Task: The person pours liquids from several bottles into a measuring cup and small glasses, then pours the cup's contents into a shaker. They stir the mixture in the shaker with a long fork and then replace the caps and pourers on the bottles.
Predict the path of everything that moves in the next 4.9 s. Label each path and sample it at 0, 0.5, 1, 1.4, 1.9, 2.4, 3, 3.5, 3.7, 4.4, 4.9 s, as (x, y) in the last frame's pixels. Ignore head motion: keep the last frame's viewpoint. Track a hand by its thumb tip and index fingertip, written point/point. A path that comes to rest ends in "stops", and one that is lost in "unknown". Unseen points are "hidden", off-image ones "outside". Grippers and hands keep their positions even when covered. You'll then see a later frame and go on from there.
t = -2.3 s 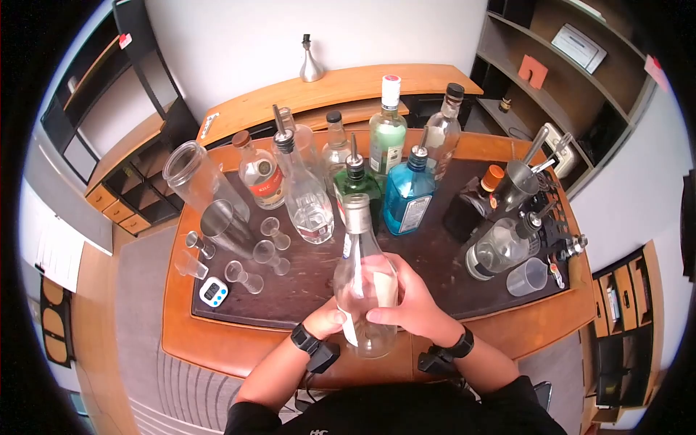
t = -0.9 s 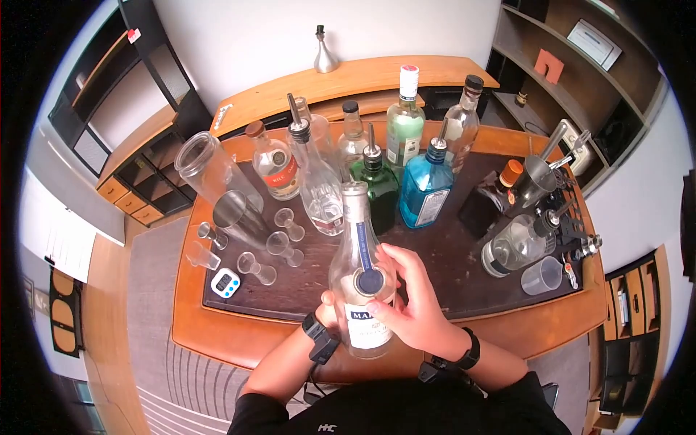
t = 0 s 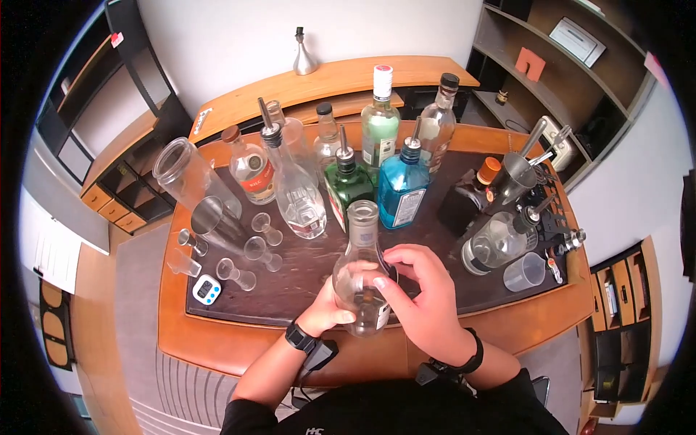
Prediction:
clear Martell bottle with white label and blue seal: (362, 281) (363, 281) (366, 281) (366, 280) (349, 283) (344, 286) stops
left hand: (355, 319)/(372, 263) (363, 321)/(367, 261) (363, 322)/(370, 263) (361, 320)/(369, 262) (317, 299)/(375, 276) (304, 300)/(377, 290) (307, 302)/(376, 293) (306, 301)/(379, 291) (313, 305)/(375, 292) (311, 304)/(376, 292) (310, 305)/(382, 295)
right hand: (379, 283)/(389, 260) (384, 282)/(392, 262) (389, 275)/(391, 263) (391, 269)/(387, 257) (384, 289)/(379, 267) (379, 299)/(372, 280) (379, 307)/(368, 289) (380, 312)/(370, 289) (380, 312)/(369, 289) (376, 305)/(370, 291) (374, 294)/(371, 292)

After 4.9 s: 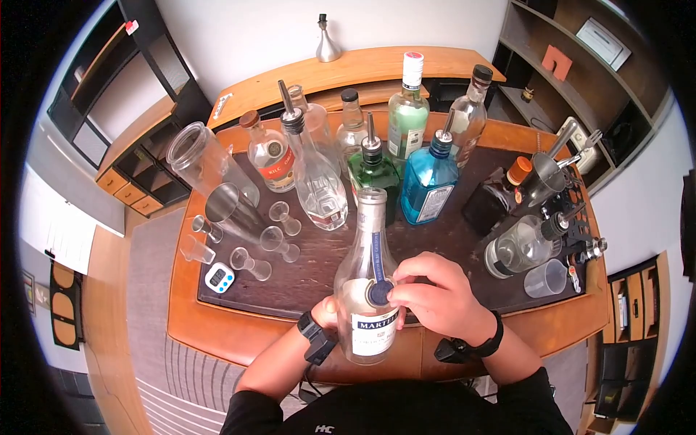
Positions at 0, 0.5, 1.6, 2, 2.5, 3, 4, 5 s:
clear Martell bottle with white label and blue seal: (368, 289) (369, 290) (402, 292) (512, 297) (568, 62) (508, 123) (515, 137) (515, 137)
Glenfiddich bottle with brown label: (467, 121) (467, 121) (467, 121) (467, 121) (467, 121) (467, 121) (470, 124) (476, 133)
black-topped cork stopper: (483, 73) (483, 73) (483, 73) (483, 73) (483, 73) (483, 73) (483, 73) (490, 103)
left hand: (326, 305)/(402, 296) (334, 305)/(402, 297) (404, 327)/(390, 259) (388, 304)/(392, 259) (391, 288)/(396, 279) (395, 290)/(394, 283) (399, 291)/(398, 287) (401, 293)/(401, 289)
right hand: (395, 297)/(393, 296) (396, 295)/(394, 297) (397, 304)/(395, 273) (575, 254)/(554, 211) (561, 20)/(561, 18) (506, 97)/(510, 93) (472, 97)/(474, 87) (479, 131)/(492, 108)

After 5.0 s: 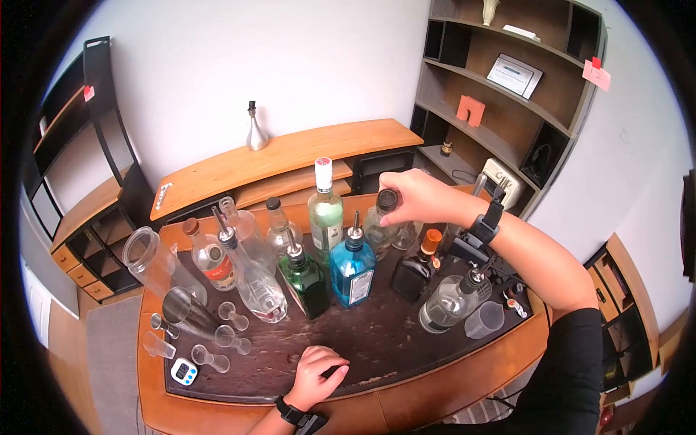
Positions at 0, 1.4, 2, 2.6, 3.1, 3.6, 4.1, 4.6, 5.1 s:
Glenfiddich bottle with brown label: (380, 226) (377, 232) (389, 239) (391, 239) (393, 239) (393, 229) stops
black-topped cork stopper: (387, 200) (392, 193) (407, 205) (410, 205) (410, 205) (405, 183) (399, 181) stops
right hand: (385, 221)/(394, 198) (394, 217)/(394, 192) (407, 232)/(396, 210) (409, 233)/(395, 212) (409, 233)/(395, 213) (401, 207)/(394, 192) (399, 204)/(388, 186) (399, 202)/(388, 182) (395, 201)/(405, 186)

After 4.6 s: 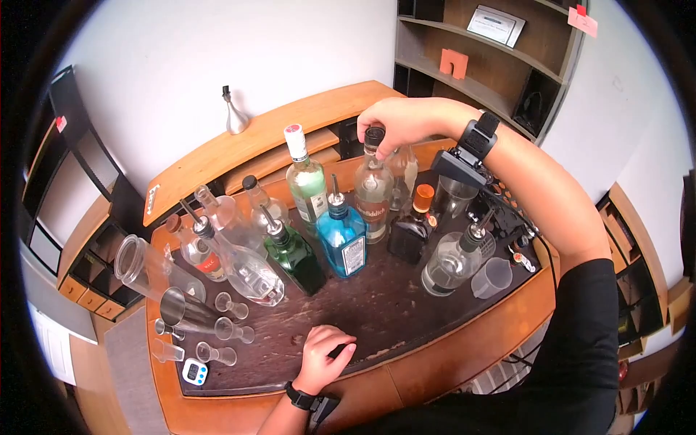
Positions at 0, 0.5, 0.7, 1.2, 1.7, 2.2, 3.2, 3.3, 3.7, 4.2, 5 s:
Glenfiddich bottle with brown label: (373, 191) (372, 193) (376, 177) (417, 151) (343, 372) (326, 356) stops
black-topped cork stopper: (374, 135) (374, 138) (379, 117) outside (348, 316) (330, 381) (334, 393) (334, 394) (335, 398) (340, 417) (340, 421)
right hand: (380, 159)/(366, 139) (376, 159)/(385, 141) (380, 139)/(387, 122) outside (348, 350)/(345, 319) (333, 392)/(310, 376) (340, 399)/(307, 387) (339, 399)/(306, 387) (342, 402)/(306, 391) (348, 414)/(317, 411) (349, 421)/(315, 415)

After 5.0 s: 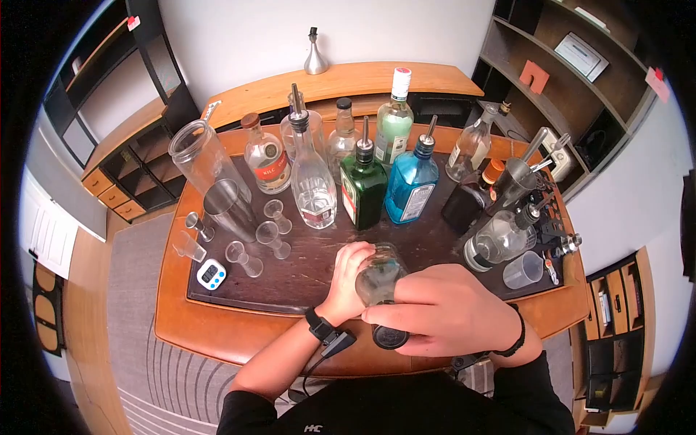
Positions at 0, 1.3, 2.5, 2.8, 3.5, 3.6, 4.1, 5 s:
Glenfiddich bottle with brown label: (380, 281) (380, 279) (377, 271) (392, 247) stops
black-topped cork stopper: (390, 335) (389, 334) (403, 266) (412, 183) (478, 179) (458, 220) (442, 274) (442, 281)
right hand: (394, 340)/(372, 319) (392, 340)/(369, 320) (393, 287)/(388, 255) (393, 212)/(404, 189) (464, 195)/(462, 148) (447, 232)/(451, 199) (433, 282)/(440, 264) (433, 290)/(440, 266)

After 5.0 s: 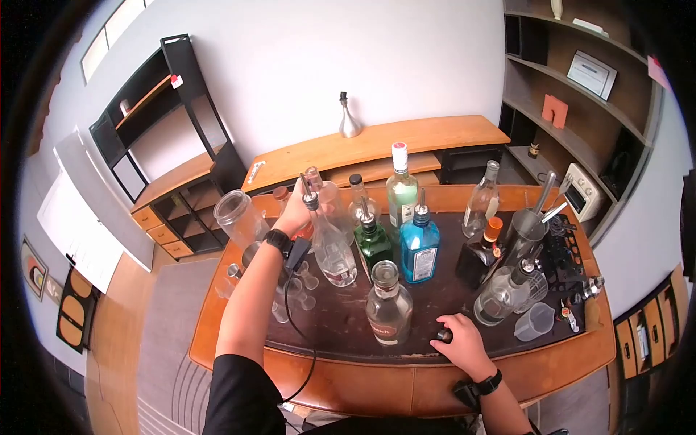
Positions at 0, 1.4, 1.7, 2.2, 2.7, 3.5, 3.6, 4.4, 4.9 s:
black-topped cork stopper: (444, 335) (444, 334) (444, 339) (438, 341) (447, 331) (440, 332) (440, 333) (435, 338) (429, 343)
broad-shouldered Martell bottle with blue band: (324, 200) (322, 319) (325, 318) (331, 311) (327, 302) (322, 306) stops
left hand: (328, 207)/(316, 176) (337, 315)/(291, 282) (337, 323)/(298, 287) (340, 332)/(308, 277) (324, 303)/(313, 275) (308, 301)/(308, 277) (308, 302)/(309, 277) stops

